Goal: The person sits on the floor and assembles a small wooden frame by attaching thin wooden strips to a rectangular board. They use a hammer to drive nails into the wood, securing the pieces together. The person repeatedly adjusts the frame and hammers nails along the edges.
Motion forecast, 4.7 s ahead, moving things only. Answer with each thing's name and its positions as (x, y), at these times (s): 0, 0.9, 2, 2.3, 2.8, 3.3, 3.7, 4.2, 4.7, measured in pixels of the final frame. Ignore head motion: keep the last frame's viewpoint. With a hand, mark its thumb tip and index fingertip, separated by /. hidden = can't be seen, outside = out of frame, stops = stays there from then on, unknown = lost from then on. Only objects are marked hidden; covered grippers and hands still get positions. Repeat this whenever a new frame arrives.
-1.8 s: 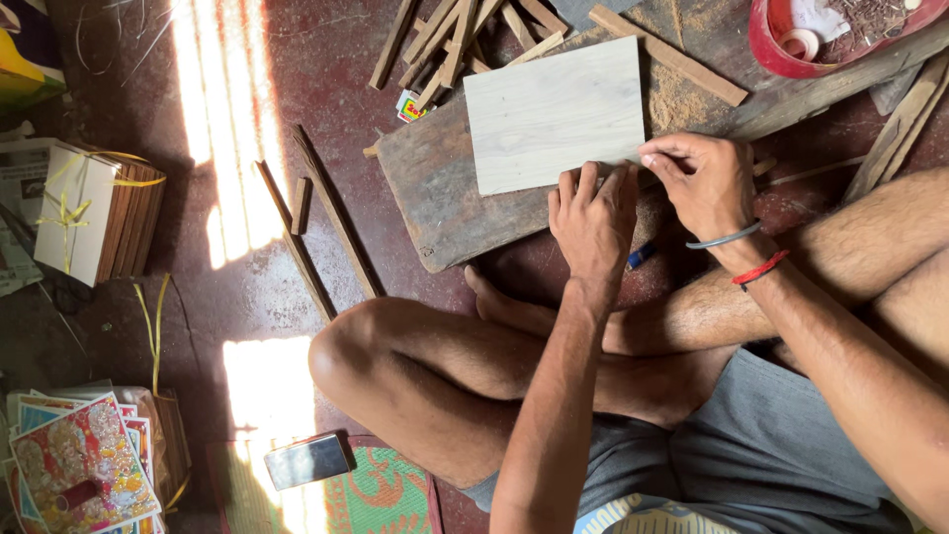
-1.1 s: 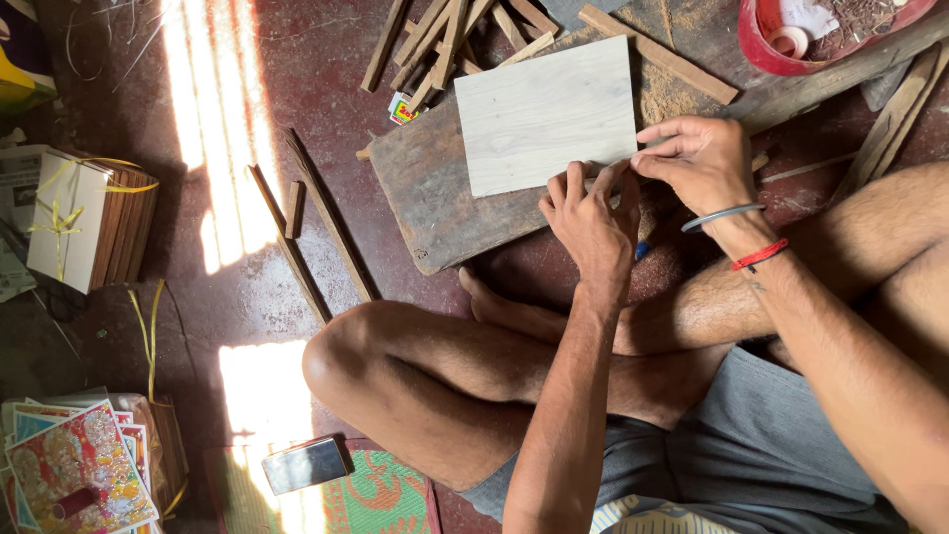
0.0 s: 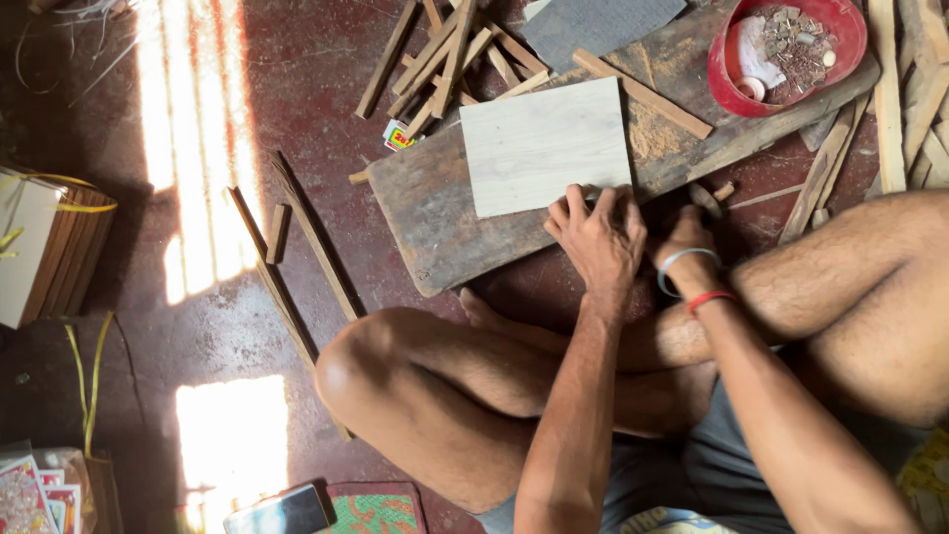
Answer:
hammer with blue-taped wooden handle: (697, 212) (773, 159) (723, 152) (718, 157) (727, 147) (713, 163) stops
pale rectangular board: (544, 147) (560, 136) stops
right hand: (667, 240)/(682, 215) (714, 214)/(711, 174) (688, 203)/(684, 163) (687, 205)/(684, 164) (691, 194)/(694, 155) (697, 204)/(699, 166) stops

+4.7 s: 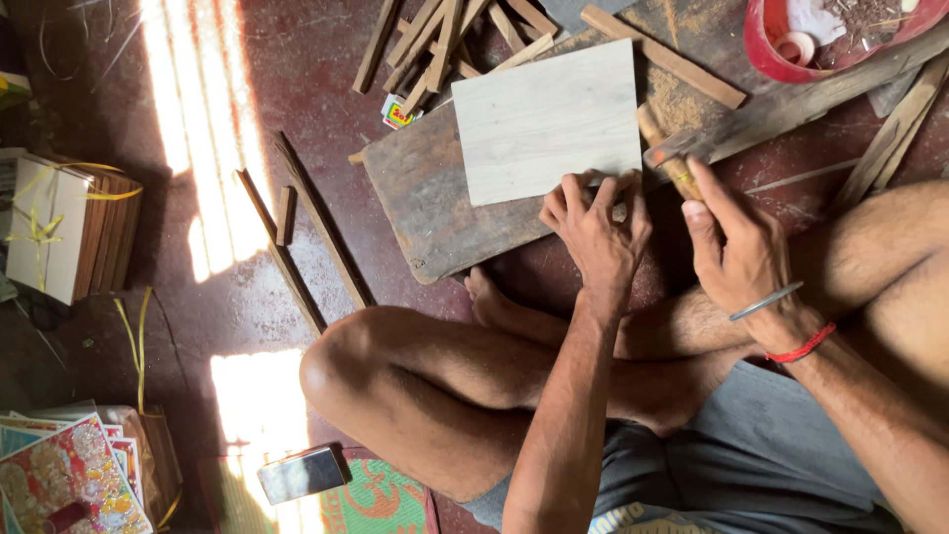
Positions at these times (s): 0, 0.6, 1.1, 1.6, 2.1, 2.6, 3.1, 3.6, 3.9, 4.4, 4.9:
hammer with blue-taped wooden handle: (684, 179) (691, 177) (714, 178) (686, 194) (667, 184) (652, 188) (727, 181) (728, 120) (708, 107) stops
left hand: (639, 197)/(626, 182) (638, 197)/(626, 183) (598, 199)/(606, 174) (602, 218)/(609, 173) (586, 214)/(599, 168) (585, 213)/(601, 165) (601, 209)/(608, 173) (593, 208)/(612, 168) (598, 214)/(609, 171) stops
right hand: (690, 209)/(692, 163) (695, 204)/(703, 156) (709, 204)/(713, 172) (681, 214)/(691, 173) (661, 200)/(670, 163) (646, 196)/(655, 157) (720, 198)/(731, 162) (721, 138)/(740, 101) (639, 158)/(641, 145) (640, 159)/(638, 158) (672, 166)/(666, 165)

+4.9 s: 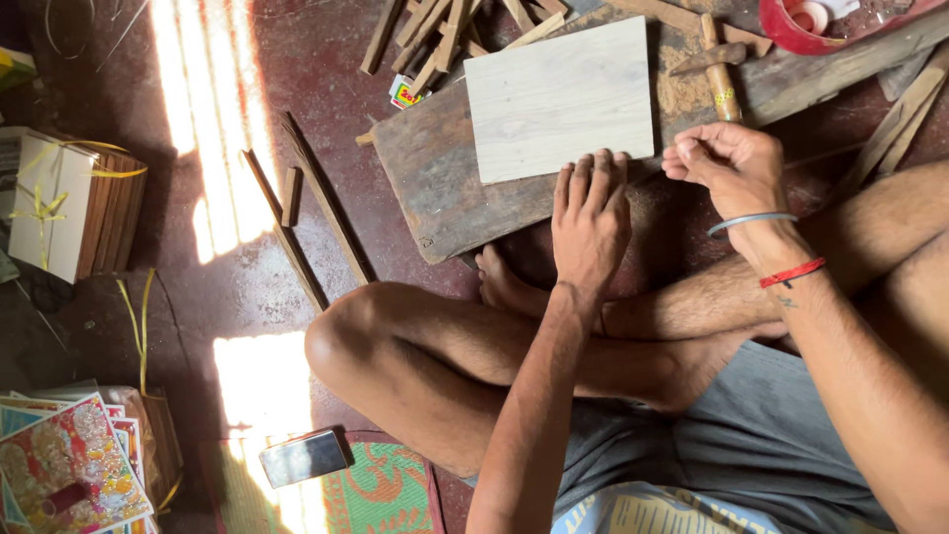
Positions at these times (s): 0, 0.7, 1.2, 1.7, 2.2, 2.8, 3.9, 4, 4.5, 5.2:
pale rectangular board: (559, 99) (569, 88) (565, 88) (563, 92) (564, 94) (585, 83) (663, 63) (654, 74) (641, 147) (641, 147)
small metal nail: (661, 157) (658, 136) (649, 140) (645, 141) (648, 125) hidden hidden hidden hidden hidden
left hand: (615, 190)/(617, 153) (625, 161)/(623, 148) (630, 155)/(639, 131) (631, 158)/(637, 133) (626, 157)/(635, 140) (627, 163)/(646, 142) (614, 165)/(629, 141) (607, 171)/(625, 136) (628, 192)/(634, 167) (533, 236)/(530, 214)
right hand: (685, 144)/(678, 144) (672, 136)/(666, 128) (663, 137)/(665, 108) (652, 140)/(664, 96) (652, 120)/(679, 81) (673, 114)/(686, 88) outside outside outside outside

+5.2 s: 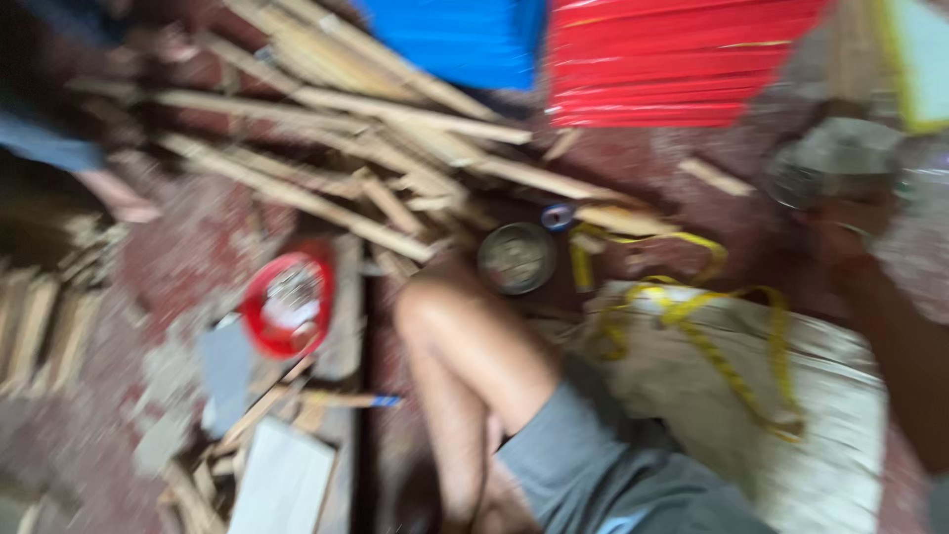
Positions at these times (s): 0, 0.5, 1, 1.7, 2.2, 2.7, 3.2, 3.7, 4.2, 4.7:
red plastic bowl of hardware: (288, 304) (288, 304) (351, 330) outside outside hidden hidden hidden hidden hidden
steel bowl of nails: (808, 178) (747, 289) (611, 395) (448, 290) (423, 290) stops
pale rectangular board: (282, 482) (282, 482) (282, 482) (282, 482) (282, 482) (282, 482) (320, 486) (318, 481) (304, 488) (305, 482)
left hand: (376, 516)/(369, 499) (422, 367)/(406, 344) (421, 338)/(416, 313) outside outside (410, 490)/(406, 459) (366, 526)/(345, 502) (355, 525)/(350, 497) (355, 531)/(344, 499) (393, 484)/(376, 444)
right hand: (808, 164)/(823, 166) (681, 246)/(687, 240) (660, 388)/(672, 372) (475, 291)/(480, 273) (525, 387)/(508, 353) (584, 384)/(574, 352) (535, 381)/(529, 363) (434, 300)/(433, 293) (436, 274)/(439, 276) (432, 282)/(429, 277)

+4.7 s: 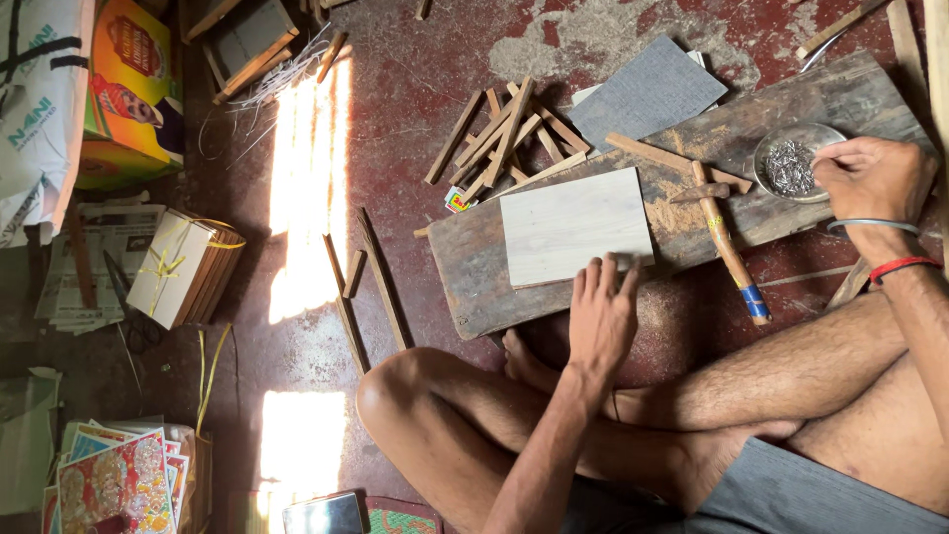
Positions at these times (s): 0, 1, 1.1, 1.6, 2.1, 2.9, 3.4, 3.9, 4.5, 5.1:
small metal nail: hidden (699, 249) (686, 251) (681, 247) (664, 249) (656, 267) (653, 240) stops
left hand: (606, 297)/(630, 255) (627, 293)/(642, 261) (627, 294)/(643, 261) (626, 289)/(641, 260) (624, 290)/(640, 260) (628, 287)/(640, 259) (627, 288)/(638, 258) (629, 289)/(640, 259) (651, 268)/(643, 264) (647, 264)/(640, 261)
right hand: (821, 167)/(823, 159) (703, 255)/(705, 243) (692, 258)/(691, 245) (688, 256)/(688, 244) (673, 251)/(670, 243) (669, 263)/(668, 257) (659, 243)/(660, 236) (657, 244)/(657, 239) stops

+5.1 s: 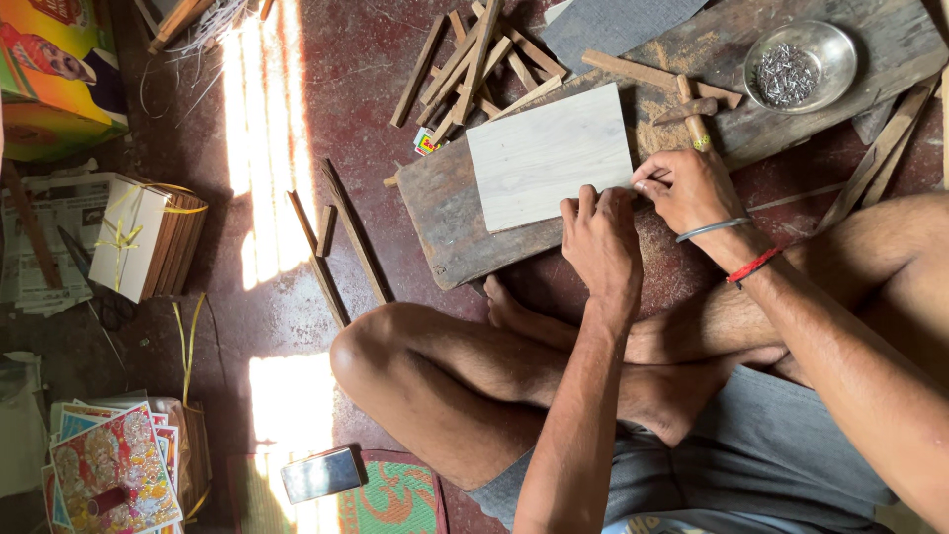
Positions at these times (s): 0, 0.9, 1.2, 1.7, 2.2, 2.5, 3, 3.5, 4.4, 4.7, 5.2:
hammer with blue-taped wooden handle: (700, 141) (700, 141) (700, 141) (700, 141) (700, 141) (700, 141) (700, 141) (700, 141) (700, 141) (700, 141) (731, 143)
flat brown wooden strip: (661, 79) (661, 79) (661, 79) (635, 71) (634, 83) (637, 85) (642, 101) stops
left hand: (621, 203)/(615, 200) (622, 195)/(621, 185) (619, 197)/(615, 185) (622, 199)/(621, 190) (621, 198)/(620, 189) (623, 197)/(620, 188) (625, 197)/(624, 189) (628, 195)/(625, 189) (632, 196)/(630, 191) (631, 198)/(628, 195) (641, 199)/(629, 194)
right hand: (637, 184)/(634, 179) (634, 195)/(634, 182) (635, 197)/(632, 183) (639, 79)/(631, 62) (637, 103)/(628, 89) (640, 108)/(635, 87) (643, 109)/(636, 71) (700, 109)/(704, 96) (651, 199)/(647, 187) (651, 201)/(647, 188) (718, 179)/(738, 133)

